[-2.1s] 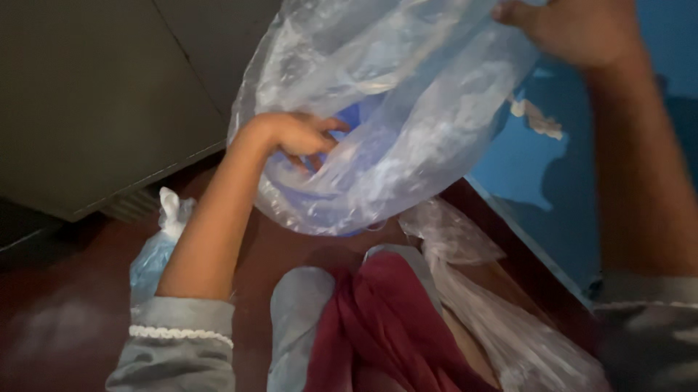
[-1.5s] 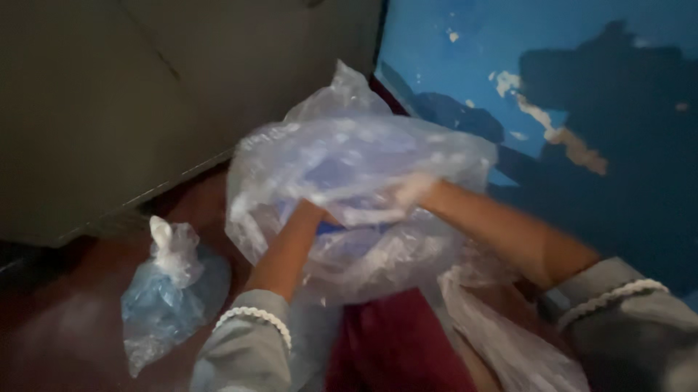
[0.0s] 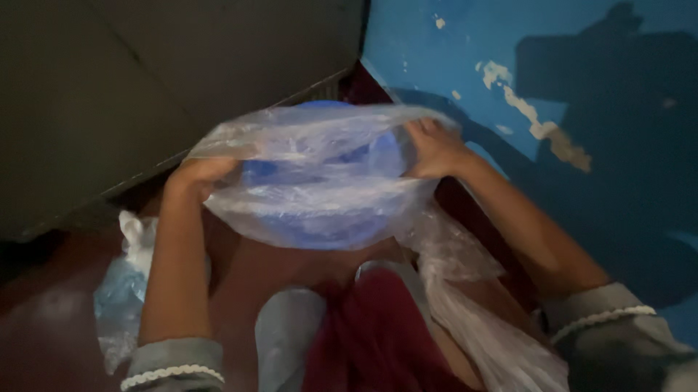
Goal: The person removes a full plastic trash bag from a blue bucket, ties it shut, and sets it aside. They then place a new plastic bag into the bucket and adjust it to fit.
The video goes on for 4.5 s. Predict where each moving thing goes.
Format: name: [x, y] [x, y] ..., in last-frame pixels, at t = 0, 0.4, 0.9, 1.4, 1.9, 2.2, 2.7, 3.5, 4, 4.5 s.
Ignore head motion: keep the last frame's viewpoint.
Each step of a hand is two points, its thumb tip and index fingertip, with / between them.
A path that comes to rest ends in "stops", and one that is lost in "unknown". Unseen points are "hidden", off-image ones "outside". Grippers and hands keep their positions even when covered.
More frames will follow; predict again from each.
large clear plastic liner bag: [325, 174] [339, 175] [348, 184] [341, 197] [335, 181] [329, 165] [334, 169] [360, 181] [352, 177] [331, 156]
left hand: [251, 152]/[246, 148] [295, 190]/[287, 187] [336, 186]/[334, 182] [331, 222]/[325, 221] [331, 219]/[321, 219] [327, 223]/[311, 221] [206, 176]/[202, 170] [261, 201]/[242, 165] [260, 196]/[241, 164] [252, 181]/[223, 168]
right hand: [403, 182]/[400, 115] [396, 195]/[380, 173] [346, 231]/[344, 213] [335, 211]/[337, 199] [332, 244]/[334, 238] [352, 235]/[357, 231] [368, 213]/[360, 203] [340, 204]/[345, 202] [315, 232]/[319, 229] [357, 208]/[350, 177]

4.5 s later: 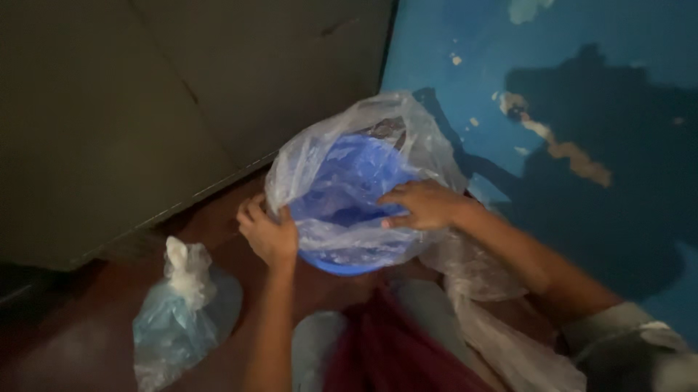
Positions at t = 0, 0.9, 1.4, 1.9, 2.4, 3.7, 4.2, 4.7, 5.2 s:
large clear plastic liner bag: [360, 183] [366, 195] [349, 221] [356, 211] [356, 208] [349, 213] [351, 216] [350, 218] [348, 223]
left hand: [286, 207]/[260, 194] [378, 219]/[374, 199] [289, 254]/[267, 232] [300, 173]/[295, 157] [292, 169]/[274, 159] [306, 169]/[294, 167] [298, 169]/[280, 171] [294, 165]/[286, 168] [308, 250]/[299, 234]
right hand: [386, 230]/[378, 202] [419, 308]/[389, 267] [416, 233]/[417, 224] [405, 175]/[404, 156] [395, 161]/[396, 147] [380, 162]/[385, 150] [385, 153]/[389, 157] [386, 163]/[386, 162] [400, 227]/[400, 209]

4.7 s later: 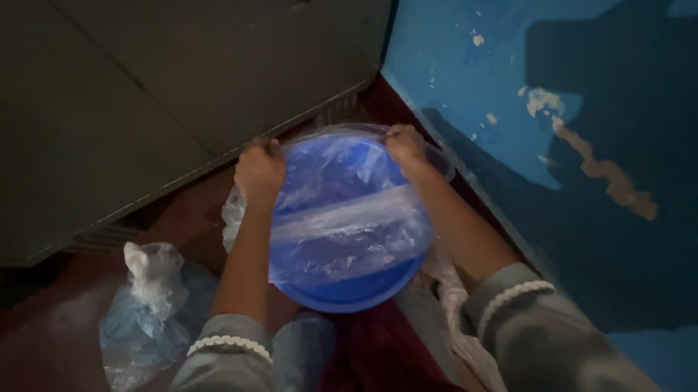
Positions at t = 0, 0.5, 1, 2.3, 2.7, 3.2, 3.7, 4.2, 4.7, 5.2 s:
large clear plastic liner bag: [340, 205] [333, 215] [338, 236] [350, 226] [362, 239] [358, 254] [349, 274] [335, 251] [330, 235] [334, 275]
left hand: [275, 143]/[267, 146] [286, 246]/[276, 227] [287, 326]/[275, 295] [288, 217]/[288, 183] [277, 221]/[284, 181] [333, 224]/[332, 224] [322, 251]/[319, 249] [329, 242]/[326, 239] [323, 249]/[322, 242] [324, 257]/[320, 254]
right hand: [385, 141]/[385, 140] [394, 223]/[395, 201] [416, 281]/[407, 258] [339, 281]/[332, 267] [340, 231]/[342, 220] [352, 252]/[355, 242] [348, 264]/[351, 254] [334, 259]/[336, 249] [338, 251]/[342, 241] [347, 264]/[352, 256]

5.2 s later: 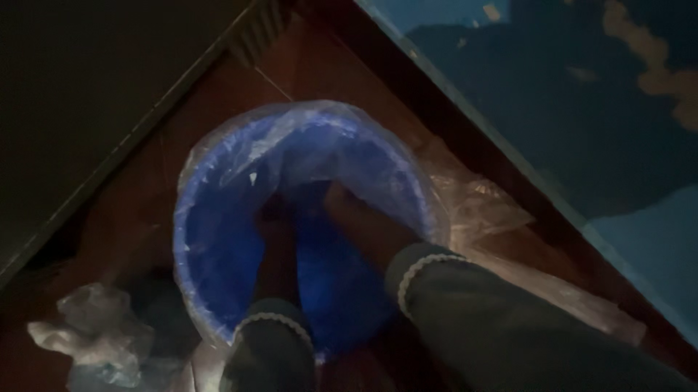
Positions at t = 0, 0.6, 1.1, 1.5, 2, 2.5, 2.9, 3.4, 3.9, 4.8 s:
large clear plastic liner bag: [308, 226] [292, 213] [289, 198] [294, 181] [300, 197] [303, 195] [299, 202] [289, 194] [291, 196] [305, 209]
left hand: [291, 210]/[284, 207] [231, 229]/[223, 217] [218, 273]/[230, 257] [207, 267]/[214, 252] [166, 226]/[163, 217] [197, 217]/[208, 216] [161, 240]/[143, 232] [226, 289]/[202, 288] [228, 291]/[236, 285] [354, 214]/[340, 174]
right hand: [317, 214]/[321, 202] [327, 219]/[311, 193] [407, 202]/[392, 198] [413, 176]/[400, 175] [412, 129]/[410, 119] [379, 139]/[381, 137] [405, 116]/[401, 108] [404, 174]/[406, 166] [417, 197]/[415, 204] [370, 170]/[355, 107]

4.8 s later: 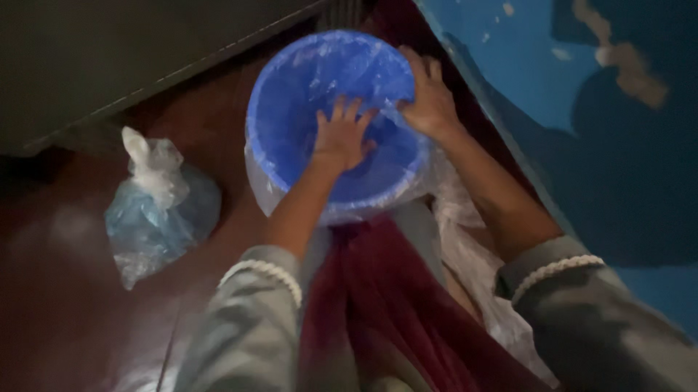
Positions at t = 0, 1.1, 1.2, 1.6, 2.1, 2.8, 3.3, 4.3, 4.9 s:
large clear plastic liner bag: [338, 125] [321, 137] [320, 137] [317, 138] [317, 144] [310, 144] [326, 118] [356, 146] [347, 152]
left hand: [373, 145]/[374, 110] [392, 113]/[385, 104] [407, 119]/[402, 110] [353, 144]/[349, 143] [326, 170]/[341, 142] [359, 190]/[362, 185] [360, 148]/[352, 146] [264, 118]/[262, 72] [335, 142]/[334, 147]
right hand: [399, 106]/[405, 49] [396, 79]/[414, 53] [399, 79]/[412, 64] [403, 75]/[416, 57] [404, 71]/[413, 53] [402, 77]/[411, 67] [397, 73]/[408, 45] [284, 179]/[289, 182] [330, 142]/[338, 134]

